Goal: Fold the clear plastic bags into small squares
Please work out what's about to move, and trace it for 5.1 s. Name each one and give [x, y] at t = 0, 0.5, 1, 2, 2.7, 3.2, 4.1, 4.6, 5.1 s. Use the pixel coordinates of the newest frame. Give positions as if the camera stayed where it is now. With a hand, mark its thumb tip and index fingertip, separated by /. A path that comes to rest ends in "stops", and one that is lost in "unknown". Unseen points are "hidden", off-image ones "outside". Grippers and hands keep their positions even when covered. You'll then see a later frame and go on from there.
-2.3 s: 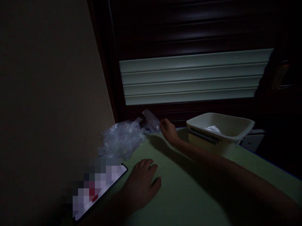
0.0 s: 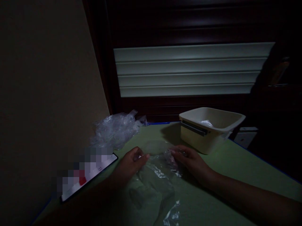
clear plastic bag: [156, 177] [160, 172] [166, 178] [162, 172] [171, 181] [167, 178] [164, 175] [170, 179] [164, 179]
left hand: [149, 155]/[143, 159] [146, 153]/[144, 156] [153, 174]/[150, 145] [148, 153]/[146, 157] [145, 148]/[142, 152] [145, 148]/[141, 152] [137, 146]/[133, 144] [150, 172]/[151, 156] [147, 169]/[143, 152]
right hand: [171, 152]/[170, 155] [176, 144]/[173, 151] [170, 151]/[172, 166] [168, 161]/[166, 154] [172, 154]/[173, 156] [170, 155]/[172, 144] [179, 138]/[180, 145] [179, 139]/[179, 138] [145, 150]/[140, 141]

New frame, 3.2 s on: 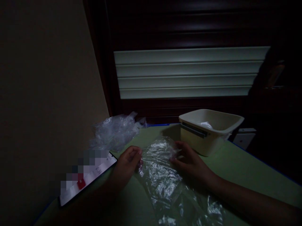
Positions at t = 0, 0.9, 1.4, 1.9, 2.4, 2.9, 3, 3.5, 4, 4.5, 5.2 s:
clear plastic bag: [168, 181] [165, 178] [171, 182] [164, 181] [162, 175] [161, 172] [161, 171] [162, 170] [158, 171] [160, 173] [163, 164]
left hand: [145, 150]/[142, 154] [138, 149]/[133, 146] [151, 175]/[151, 158] [148, 171]/[143, 154] [149, 170]/[137, 154] [142, 165]/[144, 155] [141, 165]/[143, 155] [145, 165]/[142, 153] [143, 164]/[145, 154] [143, 165]/[144, 153] [146, 166]/[147, 154]
right hand: [170, 157]/[172, 146] [179, 140]/[180, 146] [179, 141]/[179, 139] [145, 153]/[140, 143] [156, 147]/[158, 140] [147, 152]/[150, 140] [145, 159]/[149, 147] [176, 165]/[176, 152] [153, 168]/[155, 148] [172, 186]/[170, 162] [166, 208]/[170, 210]

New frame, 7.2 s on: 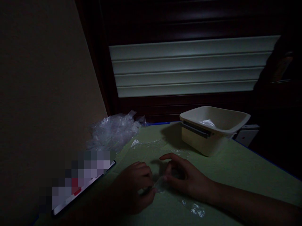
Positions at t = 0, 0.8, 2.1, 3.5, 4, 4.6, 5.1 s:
left hand: [153, 187]/[151, 193] [156, 189]/[153, 192] [150, 177]/[150, 182] [151, 183]/[153, 188] [152, 184]/[150, 190] [159, 189]/[156, 194] [157, 190]/[154, 193]
right hand: [162, 179]/[158, 162] [171, 183]/[155, 178] unknown

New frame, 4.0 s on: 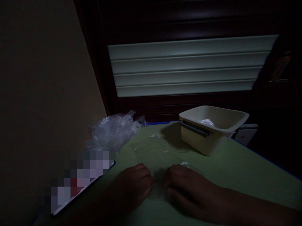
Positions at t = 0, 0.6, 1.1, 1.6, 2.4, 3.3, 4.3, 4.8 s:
left hand: [152, 184]/[150, 190] [159, 188]/[155, 194] [157, 189]/[154, 192] [157, 189]/[154, 192] [155, 188]/[162, 183] [157, 195]/[155, 197] stops
right hand: [172, 193]/[166, 194] [167, 190]/[165, 192] [169, 180]/[162, 169] [166, 171]/[165, 152] [172, 190]/[162, 195] [163, 206]/[152, 173] [165, 195]/[153, 168] [165, 193]/[155, 166]

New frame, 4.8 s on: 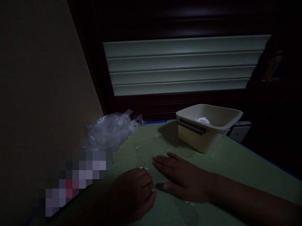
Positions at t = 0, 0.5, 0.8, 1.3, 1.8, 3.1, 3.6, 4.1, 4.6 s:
right hand: [162, 191]/[152, 165] [165, 171]/[160, 168] [168, 195]/[166, 192] [171, 197]/[169, 201] [172, 209]/[163, 203] [168, 177]/[160, 151] [168, 178]/[158, 180] [164, 200]/[149, 181] [164, 189]/[154, 165]

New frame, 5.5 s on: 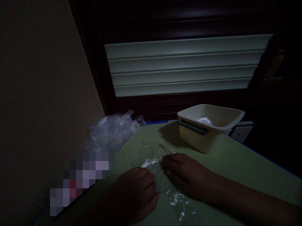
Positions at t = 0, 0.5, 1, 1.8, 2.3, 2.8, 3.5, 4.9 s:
clear plastic bag: [159, 171] [161, 172] [159, 169] [155, 165] [155, 165] [155, 165] [155, 163] [158, 160]
left hand: [158, 194]/[154, 195] [159, 199]/[155, 198] [161, 199]/[157, 197] [160, 201]/[157, 197] [159, 200]/[156, 198] [160, 200]/[158, 197] [162, 204]/[162, 195] [152, 184]/[156, 181]
right hand: [168, 171]/[164, 173] [185, 182]/[171, 186] [173, 187]/[172, 191] [165, 171]/[166, 166] [164, 169]/[166, 167] [163, 167]/[169, 174] [159, 166]/[167, 172] [171, 195]/[167, 196]

